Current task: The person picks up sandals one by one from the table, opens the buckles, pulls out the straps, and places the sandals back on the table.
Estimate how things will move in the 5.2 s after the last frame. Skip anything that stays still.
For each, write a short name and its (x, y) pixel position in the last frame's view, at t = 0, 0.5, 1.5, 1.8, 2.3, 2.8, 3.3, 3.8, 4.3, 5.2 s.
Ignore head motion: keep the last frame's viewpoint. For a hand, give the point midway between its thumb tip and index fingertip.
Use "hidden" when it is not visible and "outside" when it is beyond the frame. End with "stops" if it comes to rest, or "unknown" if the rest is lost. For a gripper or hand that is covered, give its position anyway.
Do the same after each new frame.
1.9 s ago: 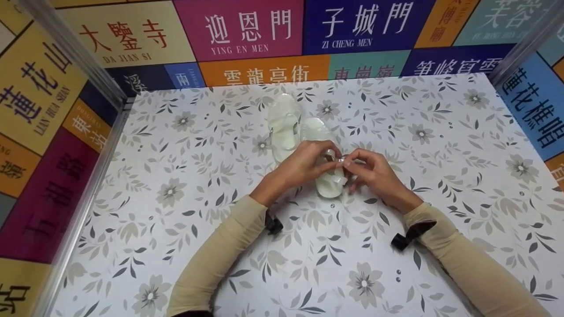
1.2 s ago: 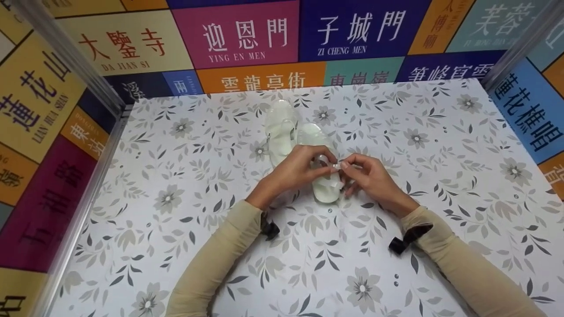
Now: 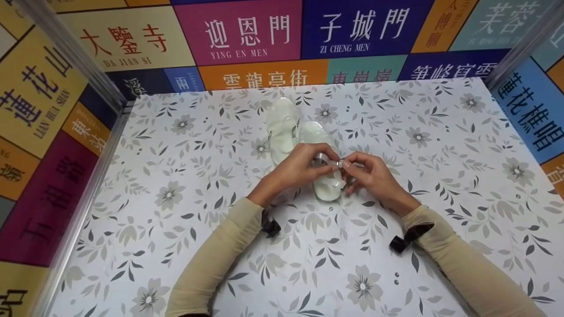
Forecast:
left hand: (343, 161) (343, 161) (343, 161) (343, 162) (345, 161) (342, 160) (340, 159) (342, 153) (336, 139) (329, 157)

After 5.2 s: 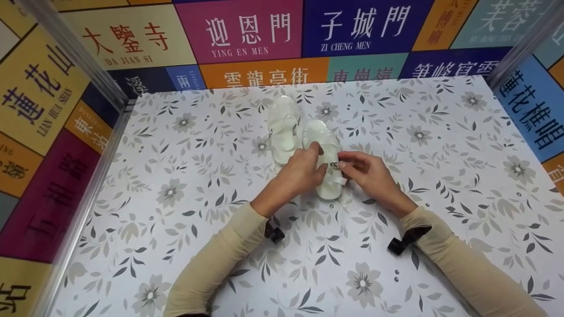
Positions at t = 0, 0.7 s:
pale translucent buckled sandal: (326, 159) (335, 134)
left hand: (329, 154) (340, 135)
right hand: (344, 155) (352, 132)

